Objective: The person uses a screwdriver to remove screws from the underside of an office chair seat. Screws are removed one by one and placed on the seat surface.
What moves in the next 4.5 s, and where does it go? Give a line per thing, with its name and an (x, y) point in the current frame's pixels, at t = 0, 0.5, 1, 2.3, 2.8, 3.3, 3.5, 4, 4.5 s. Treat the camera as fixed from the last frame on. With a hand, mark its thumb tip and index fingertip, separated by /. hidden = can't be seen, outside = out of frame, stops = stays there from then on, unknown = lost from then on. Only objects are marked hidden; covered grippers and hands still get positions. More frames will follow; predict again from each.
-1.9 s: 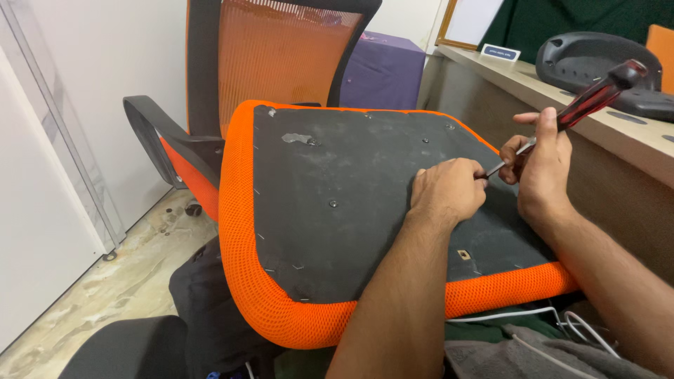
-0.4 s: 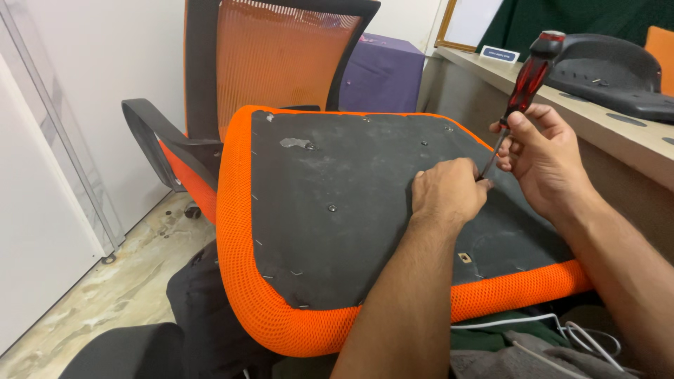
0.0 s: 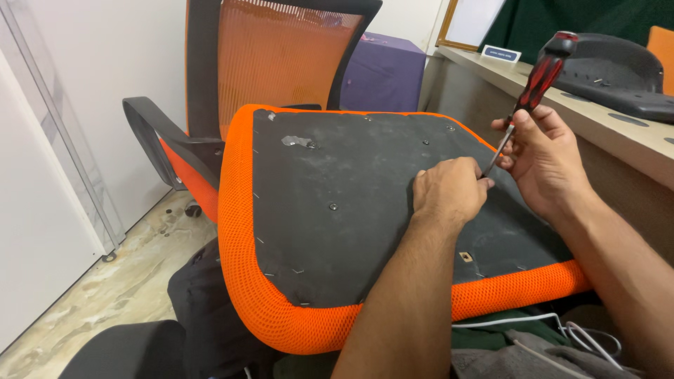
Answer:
red and black screwdriver: (528, 103) (519, 101) (520, 100) (528, 103) (525, 107) (496, 146) (486, 152) (483, 159) (479, 162)
left hand: (492, 183)/(477, 184) (493, 183)/(477, 182) (491, 180)/(478, 179) (495, 183)/(480, 178) (486, 189)/(483, 182) (476, 192)/(473, 184) (482, 191)/(471, 188) (482, 200)/(469, 194) (482, 202)/(471, 198)
right hand: (522, 112)/(521, 114) (525, 111)/(519, 110) (528, 109)/(521, 107) (525, 112)/(521, 114) (532, 111)/(530, 107) (503, 146)/(501, 140) (493, 159)/(500, 144) (492, 158)/(493, 149) (491, 161)/(489, 151)

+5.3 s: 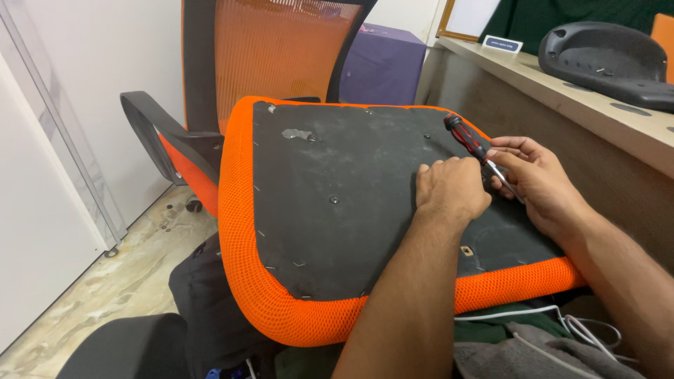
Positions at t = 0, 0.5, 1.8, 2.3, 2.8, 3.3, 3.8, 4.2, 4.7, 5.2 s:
red and black screwdriver: (480, 155) (481, 155) (494, 141) (492, 142) (484, 145) (488, 101) (491, 113) (480, 113) (476, 111) (474, 112)
small black screw: hidden hidden (482, 174) (463, 150) hidden hidden hidden hidden hidden hidden
left hand: (482, 198)/(472, 189) (483, 197)/(473, 188) (487, 186)/(468, 182) (465, 161)/(458, 149) (415, 180)/(416, 174) (400, 180)/(397, 167) (409, 178)/(395, 166) (415, 176)/(396, 165) stops
right hand: (493, 153)/(492, 143) (492, 154)/(491, 144) (498, 149)/(500, 142) (497, 151)/(499, 143) (486, 155)/(489, 147) (494, 98)/(483, 103) (477, 118)/(498, 97) (465, 119)/(484, 98) (464, 118)/(483, 94) (461, 121)/(481, 90)

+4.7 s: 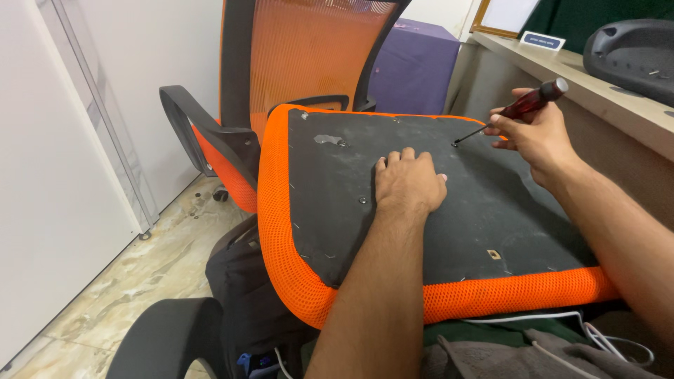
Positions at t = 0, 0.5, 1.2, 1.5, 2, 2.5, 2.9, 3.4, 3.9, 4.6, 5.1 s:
red and black screwdriver: (511, 112) (509, 113) (511, 112) (515, 108) (517, 107) (515, 105) (513, 104) (510, 101) (503, 98) (497, 90) (494, 97)
left hand: (443, 178)/(423, 166) (444, 177)/(423, 166) (444, 178)/(424, 167) (445, 177)/(424, 165) (445, 177)/(424, 165) (446, 177)/(424, 166) (446, 178)/(425, 165) (445, 177)/(425, 166) (444, 177)/(424, 164) (442, 176)/(423, 164) (486, 180)/(453, 152)
right hand: (498, 119)/(519, 93) (495, 122)/(517, 90) (499, 119)/(521, 91) (503, 114)/(528, 87) (505, 111)/(529, 85) (501, 109)/(527, 84) (498, 109)/(524, 83) (505, 95)/(518, 88) (512, 75)/(539, 36) (513, 66)/(534, 43) (518, 66)/(531, 59)

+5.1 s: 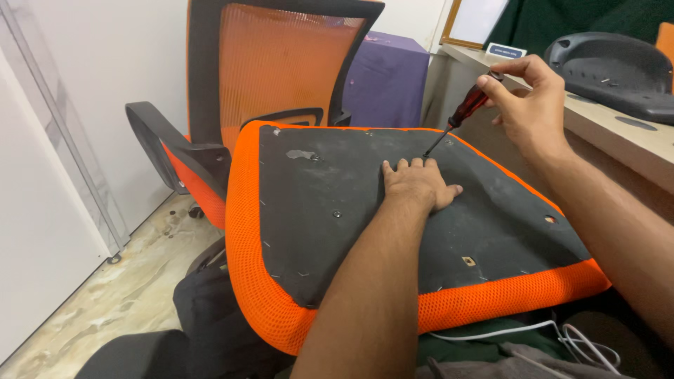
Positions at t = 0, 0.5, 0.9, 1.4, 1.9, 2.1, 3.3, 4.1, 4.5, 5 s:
red and black screwdriver: (463, 112) (465, 115) (461, 112) (464, 116) (487, 138) (489, 142) (495, 143) (444, 198) stops
left hand: (460, 190)/(428, 164) (459, 188)/(430, 147) (457, 187)/(430, 157) (457, 187)/(432, 161) (462, 186)/(434, 161) (461, 186)/(434, 162) (483, 183)/(437, 138) (467, 141)/(436, 135) (461, 157)/(442, 145) (459, 174)/(442, 150)
right hand: (483, 82)/(494, 75) (486, 90)/(495, 77) (490, 88)/(494, 68) (485, 96)/(501, 72) (501, 120)/(498, 130) (504, 127)/(499, 145) (505, 125)/(505, 147) (456, 174)/(448, 157) (459, 161)/(454, 150) (457, 170)/(449, 150)

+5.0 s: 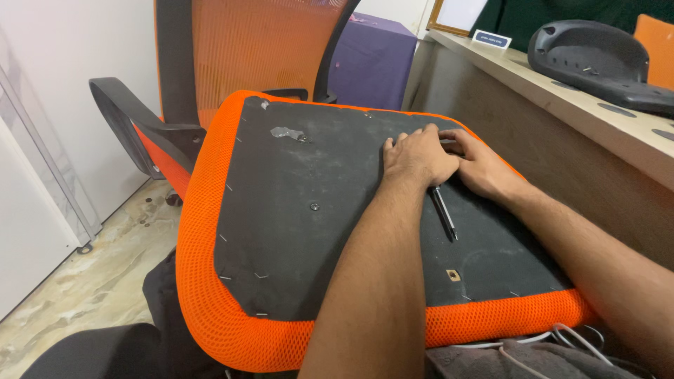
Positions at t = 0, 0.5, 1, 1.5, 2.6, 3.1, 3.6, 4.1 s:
left hand: (450, 163)/(432, 137) (452, 162)/(431, 134) (450, 163)/(429, 133) (450, 162)/(428, 130) (439, 160)/(431, 136) (436, 162)/(427, 132) (440, 161)/(428, 127) (441, 161)/(426, 124)

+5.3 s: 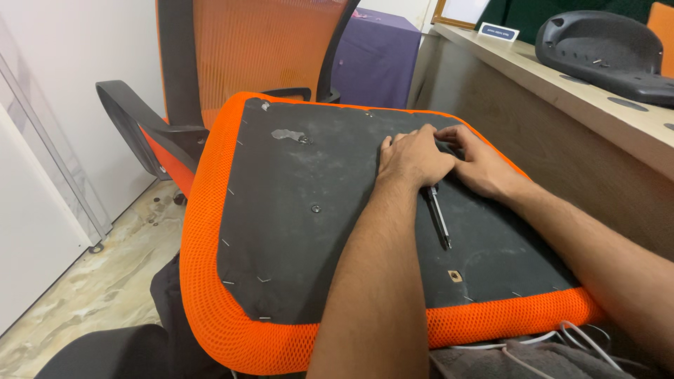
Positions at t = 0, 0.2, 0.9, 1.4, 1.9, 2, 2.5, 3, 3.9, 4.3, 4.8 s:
left hand: (445, 162)/(430, 135) (443, 160)/(428, 127) (441, 161)/(430, 132) (444, 159)/(428, 133) (442, 160)/(430, 126) (445, 161)/(429, 125) (440, 160)/(429, 126) (435, 161)/(427, 130) (423, 152)/(413, 133) (425, 146)/(408, 131) (427, 140)/(396, 133)
right hand: (444, 157)/(438, 134) (443, 159)/(436, 138) (440, 162)/(432, 135) (446, 154)/(444, 134) (448, 151)/(444, 133) (439, 160)/(430, 134) (441, 157)/(430, 135) (439, 159)/(429, 139) (429, 142)/(430, 132) stops

